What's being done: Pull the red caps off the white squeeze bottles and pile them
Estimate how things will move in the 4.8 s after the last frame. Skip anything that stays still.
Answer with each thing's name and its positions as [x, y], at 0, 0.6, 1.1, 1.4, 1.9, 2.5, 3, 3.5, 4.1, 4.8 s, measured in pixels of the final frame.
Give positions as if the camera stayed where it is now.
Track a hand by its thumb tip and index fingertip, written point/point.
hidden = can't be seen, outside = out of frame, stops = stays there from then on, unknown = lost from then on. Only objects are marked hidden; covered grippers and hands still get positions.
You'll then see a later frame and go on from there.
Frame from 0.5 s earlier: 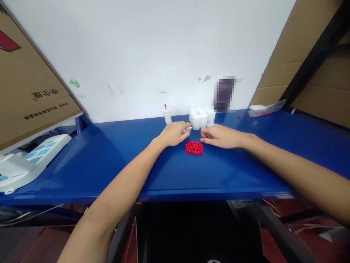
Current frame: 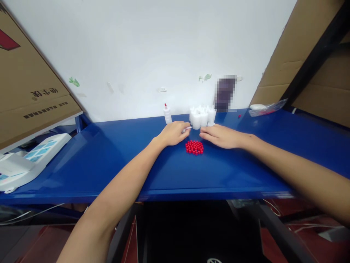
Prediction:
white squeeze bottle: [184, 131] [184, 130] [184, 130] [184, 130] [184, 130] [196, 127] [212, 116] [212, 117] hidden hidden
left hand: [189, 131]/[186, 135] [189, 131]/[186, 135] [189, 131]/[186, 135] [189, 131]/[186, 135] [190, 131]/[186, 135] [199, 130]/[202, 122] [192, 122]/[189, 130] [186, 121]/[184, 130] [196, 131]/[199, 122] [196, 127]/[206, 116]
right hand: [200, 135]/[206, 140] [204, 142]/[207, 141] [207, 143]/[208, 143] [205, 144]/[206, 144] [203, 143]/[206, 144] [200, 129]/[202, 131] [220, 112]/[221, 118] [216, 118]/[217, 123] [198, 129]/[200, 131] [198, 125]/[206, 134]

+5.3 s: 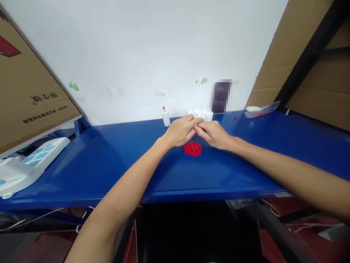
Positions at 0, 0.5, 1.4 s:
left hand: [195, 128]/[201, 124] [181, 127]/[191, 127] [189, 135]/[189, 134]
right hand: [194, 129]/[201, 135] [199, 126]/[209, 132] [199, 136]/[196, 137]

